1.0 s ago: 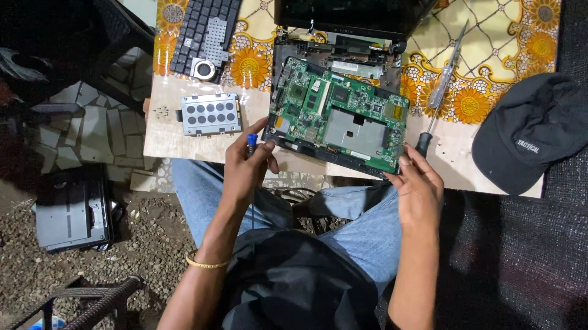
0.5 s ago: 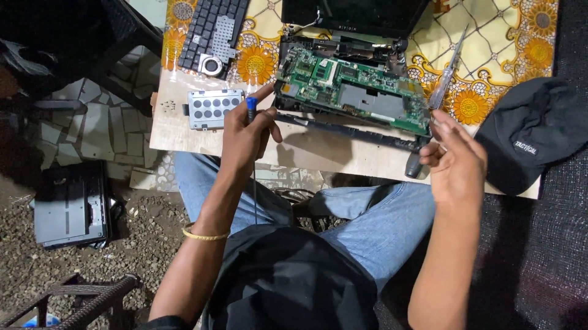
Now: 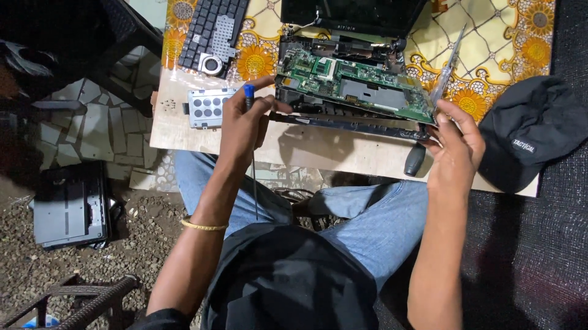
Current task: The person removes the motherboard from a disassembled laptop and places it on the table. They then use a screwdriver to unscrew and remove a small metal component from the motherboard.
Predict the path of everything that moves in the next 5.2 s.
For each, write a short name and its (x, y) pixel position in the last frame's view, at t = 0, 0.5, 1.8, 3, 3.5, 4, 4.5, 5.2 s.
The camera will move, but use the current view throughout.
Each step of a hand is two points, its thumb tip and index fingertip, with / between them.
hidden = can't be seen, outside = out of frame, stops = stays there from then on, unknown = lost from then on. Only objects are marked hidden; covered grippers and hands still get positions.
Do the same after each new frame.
green laptop motherboard: (354, 87) (360, 89) (352, 101) (342, 112) (347, 109) stops
blue-capped screwdriver: (252, 136) (265, 126) (267, 146) (255, 136) (254, 146) (250, 142) (250, 140) (268, 133)
black laptop casing panel with metal plate: (351, 108) (355, 110) (350, 111) (341, 117) (344, 117) (341, 116) (345, 116) (343, 125)
left hand: (271, 96)/(274, 79) (286, 82)/(282, 67) (292, 123)/(284, 93) (286, 127)/(276, 116) (285, 105)/(281, 105) (283, 108)/(277, 106) (286, 108)/(280, 102) (284, 84)/(280, 75)
right hand: (436, 120)/(440, 104) (430, 131)/(443, 109) (428, 140)/(435, 127) (395, 161)/(408, 145) (396, 163)/(414, 145) (396, 165)/(412, 146) (403, 167)/(417, 149) (407, 165)/(415, 147)

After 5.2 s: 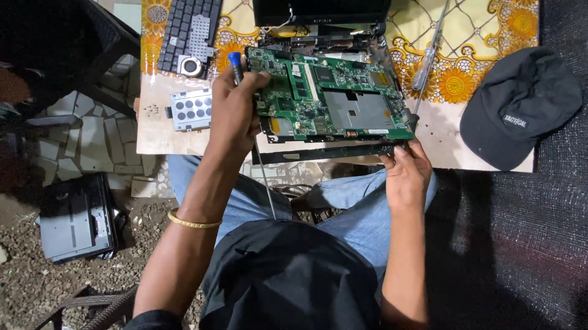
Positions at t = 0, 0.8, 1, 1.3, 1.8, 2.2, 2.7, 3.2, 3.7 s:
green laptop motherboard: (329, 96) (330, 118) (333, 127) (336, 136) (330, 145) (321, 151) (328, 149) (324, 144) (338, 70)
blue-capped screwdriver: (250, 128) (228, 120) (233, 117) (234, 127) (230, 138) (234, 142) (233, 143) (220, 141) (233, 59)
black laptop casing panel with metal plate: (331, 115) (328, 121) (331, 129) (335, 137) (330, 148) (322, 159) (329, 157) (326, 154) (323, 120)
left hand: (261, 77)/(258, 69) (253, 108)/(236, 77) (260, 114)/(249, 91) (259, 122)/(250, 110) (271, 137)/(250, 126) (263, 133)/(255, 126) (262, 142)/(252, 129) (257, 122)/(252, 115) (268, 27)/(258, 27)
right hand: (398, 150)/(405, 132) (383, 176)/(395, 143) (405, 157)/(401, 138) (412, 155)/(410, 141) (405, 159)/(401, 146) (391, 162)/(391, 143) (397, 161)/(394, 150) (394, 161)/(391, 155) (438, 112)/(414, 90)

